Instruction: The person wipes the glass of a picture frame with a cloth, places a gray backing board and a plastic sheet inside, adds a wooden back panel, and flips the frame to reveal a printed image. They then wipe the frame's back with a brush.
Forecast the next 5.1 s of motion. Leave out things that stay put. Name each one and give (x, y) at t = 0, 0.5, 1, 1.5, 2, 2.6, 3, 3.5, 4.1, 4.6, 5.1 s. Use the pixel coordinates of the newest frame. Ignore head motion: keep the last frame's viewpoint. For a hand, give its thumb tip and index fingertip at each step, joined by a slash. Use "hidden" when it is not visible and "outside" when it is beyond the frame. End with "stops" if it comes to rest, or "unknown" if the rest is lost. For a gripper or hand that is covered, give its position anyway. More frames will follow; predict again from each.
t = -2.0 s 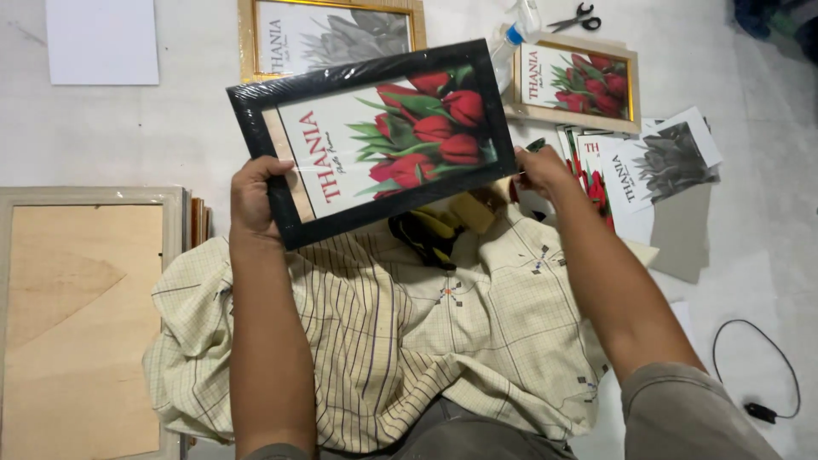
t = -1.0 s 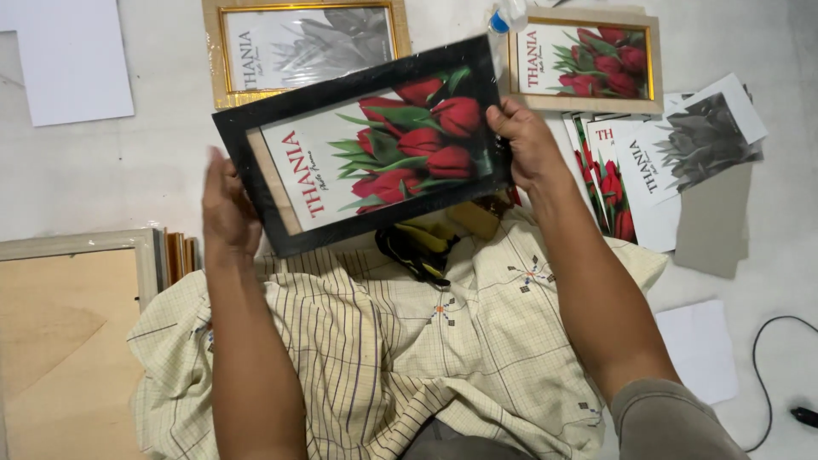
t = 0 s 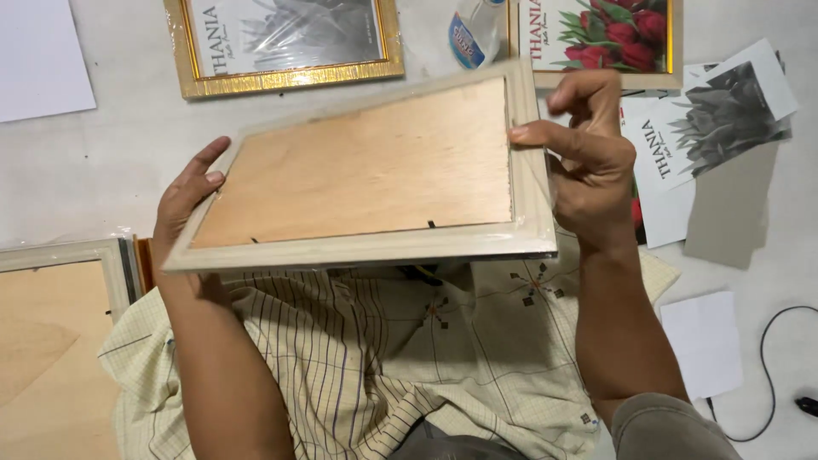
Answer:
black picture frame with wooden back: (371, 172) (345, 157) (338, 169) (338, 171) (330, 164) (322, 170) (319, 172) (308, 174) (298, 179) (298, 179) (308, 170)
wide paintbrush with green-tipped handle: (488, 208) (488, 208) (488, 208) (491, 202) (480, 173) (233, 279) (394, 146) (354, 121) (239, 228) (243, 200) (392, 198)
left hand: (216, 181)/(223, 141) (244, 171)/(226, 147) (253, 172)/(234, 165) (246, 180)/(239, 181) (222, 162)/(226, 172) (234, 167)/(232, 182) (237, 164)/(223, 175) (229, 168)/(218, 179) (156, 149)/(220, 192) (168, 144)/(219, 191) (237, 161)/(232, 174)
right hand: (509, 157)/(520, 140) (480, 136)/(482, 96) (451, 139)/(459, 117) (483, 141)/(526, 122) (490, 130)/(503, 129) (322, 202)/(318, 192) (456, 104)/(464, 104) (408, 83)/(419, 80) (329, 188)/(334, 176) (300, 162)/(303, 158) (432, 173)/(434, 168)

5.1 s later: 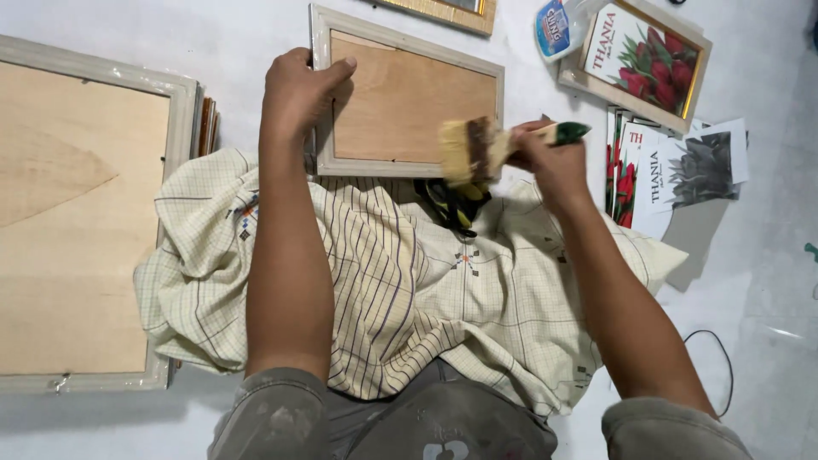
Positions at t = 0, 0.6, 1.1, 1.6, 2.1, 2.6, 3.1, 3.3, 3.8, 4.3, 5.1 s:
black picture frame with wooden back: (409, 100) (423, 103) (436, 101) (479, 130) (711, 130) (683, 95) (673, 121) (699, 124) (709, 119) (709, 122) (702, 136)
wide paintbrush with green-tipped handle: (501, 144) (516, 119) (519, 110) (514, 94) stops
left hand: (346, 68)/(330, 81) (361, 76)/(342, 63) (360, 81)/(342, 44) (380, 117)/(348, 72) (520, 103)/(550, 47) (525, 46)/(529, 57) (606, 75)/(555, 3) (615, 79)/(626, 29) (632, 77)/(649, 35) (635, 85)/(653, 47) (633, 86)/(656, 58)
right hand: (519, 136)/(518, 133) (550, 101)/(561, 95) (560, 118)/(535, 128) (494, 136)/(493, 143) (537, 183)/(526, 168) (628, 190)/(632, 180) (679, 201)/(648, 193) (628, 208)/(609, 203) (527, 252)/(552, 227) (516, 254)/(544, 228) (531, 247)/(544, 230)

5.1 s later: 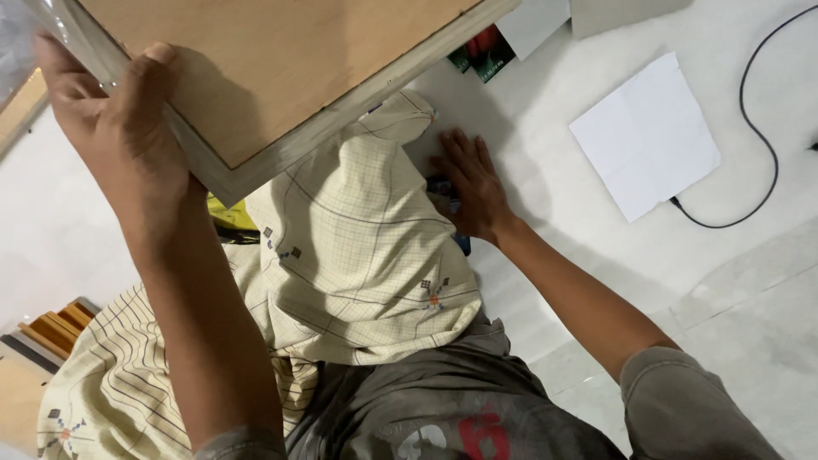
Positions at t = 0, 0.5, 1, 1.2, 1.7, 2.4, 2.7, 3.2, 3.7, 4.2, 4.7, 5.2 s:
black picture frame with wooden back: (281, 45) (270, 31) outside outside outside outside outside outside stops
clear spray bottle with blue label: outside outside outside outside outside outside outside (55, 76) (93, 85) outside outside outside
left hand: (160, 58)/outside (146, 56)/outside (137, 5)/outside outside outside outside outside (61, 45)/(104, 85) (63, 98)/(102, 113) outside outside outside
right hand: (429, 195)/(431, 159) (484, 80)/(480, 54) (427, 87)/(436, 71) (412, 100)/(423, 83) (403, 107)/(420, 86) (401, 106)/(423, 80) (398, 108)/(420, 80) (391, 105)/(417, 84) (396, 79)/(413, 89) (402, 78)/(418, 88) (396, 77)/(410, 85) (393, 71)/(410, 85)

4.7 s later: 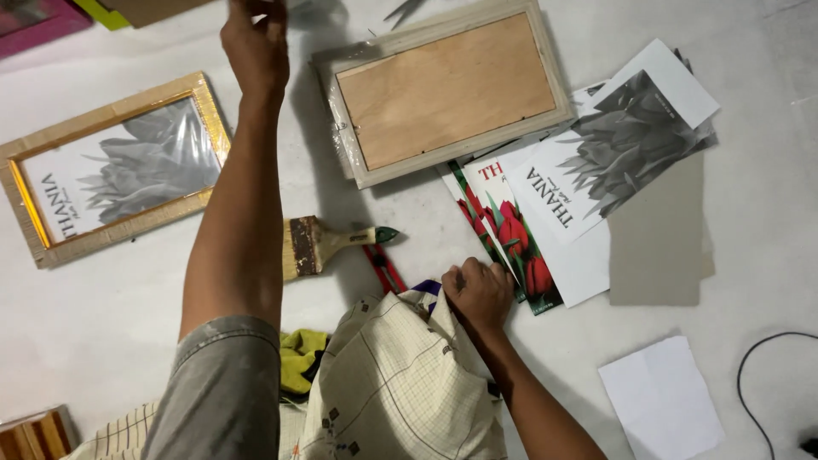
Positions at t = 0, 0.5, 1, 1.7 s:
wide paintbrush with green-tipped handle: (326, 243) (326, 243) (320, 234) (286, 230)
clear spray bottle with blue label: (291, 6) (269, 34) (261, 30) (261, 30)
yellow and black cloth: (302, 360) (302, 360) (302, 360) (250, 347)
left hand: (275, 24)/outside (280, 75)/(266, 62) (314, 254)/(306, 239) (279, 342)/(254, 324)
right hand: (456, 269)/(465, 278) (455, 264)/(465, 278) (455, 254)/(469, 269) (310, 252)/(304, 211)

